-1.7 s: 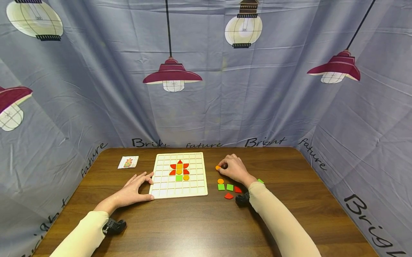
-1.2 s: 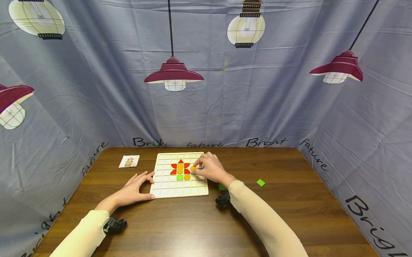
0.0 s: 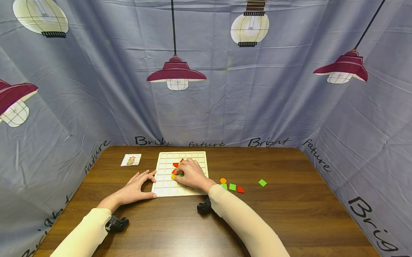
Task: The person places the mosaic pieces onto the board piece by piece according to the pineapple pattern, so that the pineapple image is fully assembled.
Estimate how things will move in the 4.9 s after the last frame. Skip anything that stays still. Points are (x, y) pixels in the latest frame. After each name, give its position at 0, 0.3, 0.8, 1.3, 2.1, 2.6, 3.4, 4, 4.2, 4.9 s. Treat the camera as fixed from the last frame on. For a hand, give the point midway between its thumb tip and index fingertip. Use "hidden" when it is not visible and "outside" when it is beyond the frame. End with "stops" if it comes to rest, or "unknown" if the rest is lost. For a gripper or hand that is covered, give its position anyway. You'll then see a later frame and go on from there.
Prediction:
orange round mosaic piece: (223, 181) (223, 181) (223, 181) (223, 181) (223, 181) (224, 181) (225, 178) (224, 179) (223, 179) (201, 177)
right hand: (178, 178) (179, 176) (199, 165) (215, 167) (227, 181) (228, 181) (229, 179) (228, 180) (228, 180) (206, 178)

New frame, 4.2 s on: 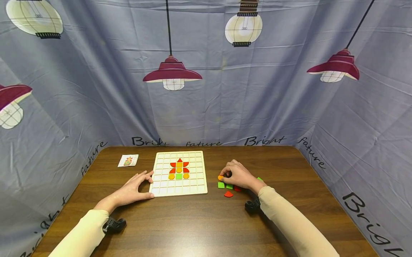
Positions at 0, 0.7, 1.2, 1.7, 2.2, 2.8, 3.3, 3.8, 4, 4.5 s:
orange round mosaic piece: (220, 178) (198, 176) (182, 182) (178, 183) stops
right hand: (224, 179) (203, 177) (186, 183) (183, 183) (183, 184) (205, 169) (228, 172) (233, 186) stops

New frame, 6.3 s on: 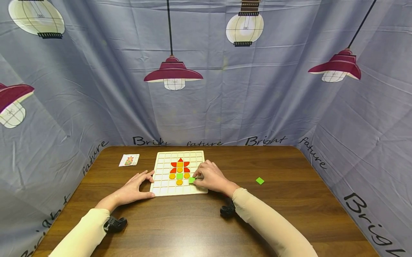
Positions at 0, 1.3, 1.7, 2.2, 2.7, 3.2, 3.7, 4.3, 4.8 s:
green square mosaic piece: (222, 185) (222, 185) (222, 185) (222, 185) (222, 185) (221, 185) (221, 184) (219, 180) (186, 180)
right hand: (198, 181) (193, 182) (207, 174) (222, 182) (227, 186) (227, 187) (227, 186) (225, 182) (193, 180)

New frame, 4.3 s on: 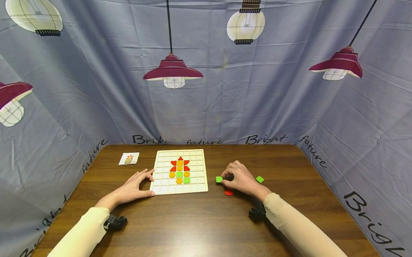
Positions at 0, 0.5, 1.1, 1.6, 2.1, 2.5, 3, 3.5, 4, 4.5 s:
green square mosaic piece: (219, 179) (186, 178) (172, 180) stops
right hand: (225, 181) (193, 179) (179, 180) (179, 181) (186, 175) (211, 168) (241, 174) (241, 186) stops

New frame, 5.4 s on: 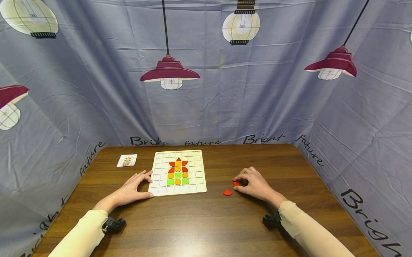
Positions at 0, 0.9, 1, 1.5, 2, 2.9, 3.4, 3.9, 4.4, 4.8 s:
red quarter-circle mosaic piece: (236, 183) (236, 182) (237, 182) (237, 182) (234, 179) (186, 188) stops
right hand: (238, 186) (238, 185) (238, 185) (241, 184) (238, 181) (190, 190) (190, 190) (189, 189) (189, 188) (205, 179)

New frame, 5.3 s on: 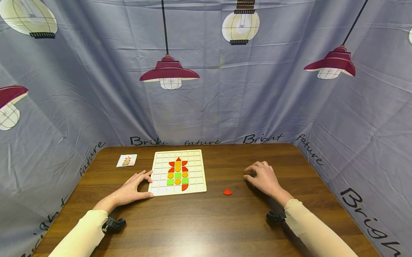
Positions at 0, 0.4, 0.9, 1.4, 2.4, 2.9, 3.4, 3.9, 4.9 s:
green square mosaic piece: (258, 178) (258, 178) (257, 178) (256, 178) (186, 183) (178, 188) stops
right hand: (248, 175) (264, 179) (263, 180) (263, 180) (193, 184) (185, 189) (184, 187) (204, 175) (232, 193)

